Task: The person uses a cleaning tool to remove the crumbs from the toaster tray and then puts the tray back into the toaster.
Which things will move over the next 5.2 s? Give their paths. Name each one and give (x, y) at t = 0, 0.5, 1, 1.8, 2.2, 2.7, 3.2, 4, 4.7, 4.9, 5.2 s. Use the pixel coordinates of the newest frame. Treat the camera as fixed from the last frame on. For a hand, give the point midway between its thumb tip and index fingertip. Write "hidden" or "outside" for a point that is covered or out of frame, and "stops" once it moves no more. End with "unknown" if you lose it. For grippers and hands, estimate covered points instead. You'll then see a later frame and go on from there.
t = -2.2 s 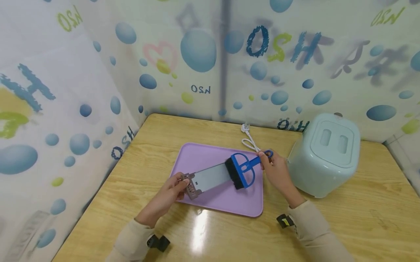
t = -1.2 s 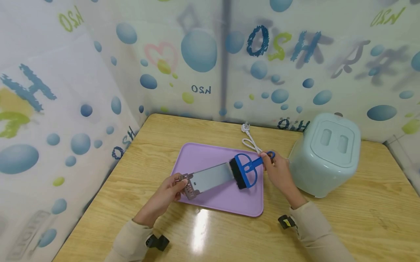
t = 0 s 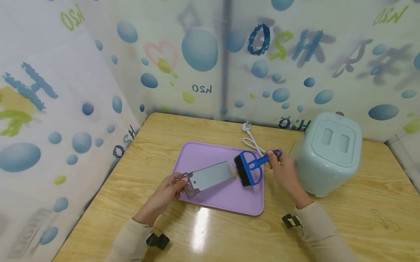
metal crumb tray: (208, 178) (209, 178) (204, 179) (194, 183) (195, 183) (198, 182) (200, 182) (208, 178) (210, 177) (210, 175) (207, 173)
small blue hand brush: (253, 165) (245, 164) (227, 169) (215, 174) (216, 175) (217, 174) (219, 174) (233, 168) (244, 166) (244, 166) (245, 169)
right hand: (264, 152) (259, 150) (241, 153) (226, 158) (225, 159) (217, 166) (221, 167) (235, 164) (244, 163) (244, 164) (245, 167)

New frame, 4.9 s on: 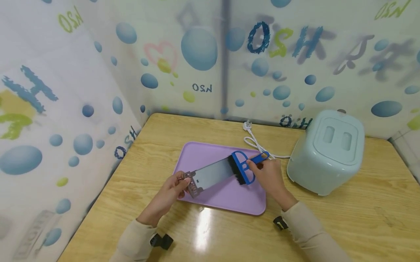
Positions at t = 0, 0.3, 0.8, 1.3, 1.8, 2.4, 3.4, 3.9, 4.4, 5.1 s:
metal crumb tray: (211, 175) (208, 173) (206, 172) (205, 172) (208, 174) (203, 177) (196, 183) (199, 180) (206, 176) (209, 174)
small blue hand brush: (245, 166) (246, 169) (248, 173) (250, 174) (247, 168) (225, 170) (216, 174) (218, 173) (227, 170) (236, 166)
right hand: (245, 163) (246, 166) (249, 168) (252, 169) (248, 163) (227, 164) (216, 169) (219, 168) (227, 166) (237, 164)

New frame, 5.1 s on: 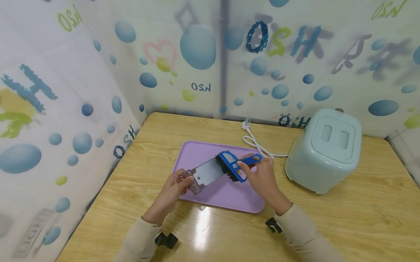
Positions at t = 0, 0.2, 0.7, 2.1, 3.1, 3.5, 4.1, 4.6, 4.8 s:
small blue hand brush: (234, 165) (237, 164) (243, 162) (249, 162) (246, 159) (236, 161) (225, 166) (218, 174) (217, 175)
right hand: (235, 162) (237, 162) (244, 161) (249, 160) (247, 157) (238, 159) (225, 162) (219, 167) (218, 168)

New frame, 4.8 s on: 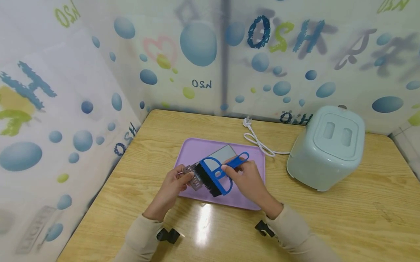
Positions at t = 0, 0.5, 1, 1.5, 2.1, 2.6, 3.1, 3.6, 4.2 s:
metal crumb tray: (210, 164) (210, 165) (211, 164) (203, 172) (207, 170) (209, 169) stops
small blue hand brush: (218, 173) (217, 173) (219, 171) (224, 169) (231, 162) (237, 159) (242, 157) (246, 155) (248, 157)
right hand: (219, 166) (219, 167) (220, 164) (225, 162) (235, 158) (240, 156) (243, 153) (248, 149) (250, 150)

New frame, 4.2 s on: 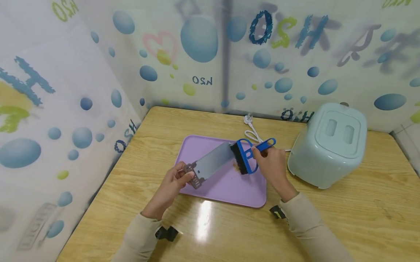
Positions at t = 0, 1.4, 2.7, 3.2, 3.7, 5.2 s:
small blue hand brush: (249, 154) (252, 158) (232, 160) (219, 166) (218, 168) (235, 158)
right hand: (251, 148) (253, 154) (232, 154) (220, 160) (217, 161) (238, 153)

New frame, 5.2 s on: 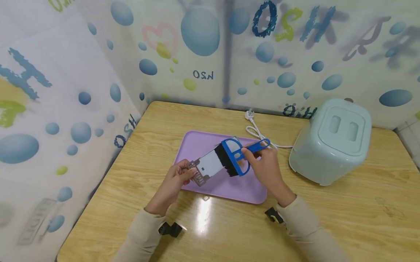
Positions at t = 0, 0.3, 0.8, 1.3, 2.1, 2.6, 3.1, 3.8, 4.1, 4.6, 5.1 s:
metal crumb tray: (209, 163) (211, 163) (213, 163) (215, 161) (215, 160) (214, 159) (213, 158) (210, 155) stops
small blue hand brush: (236, 155) (242, 153) (249, 149) (253, 147) (254, 150) (254, 152) (254, 152) (256, 155) stops
right hand: (239, 150) (244, 147) (250, 144) (255, 142) (256, 143) (257, 145) (257, 146) (258, 150) stops

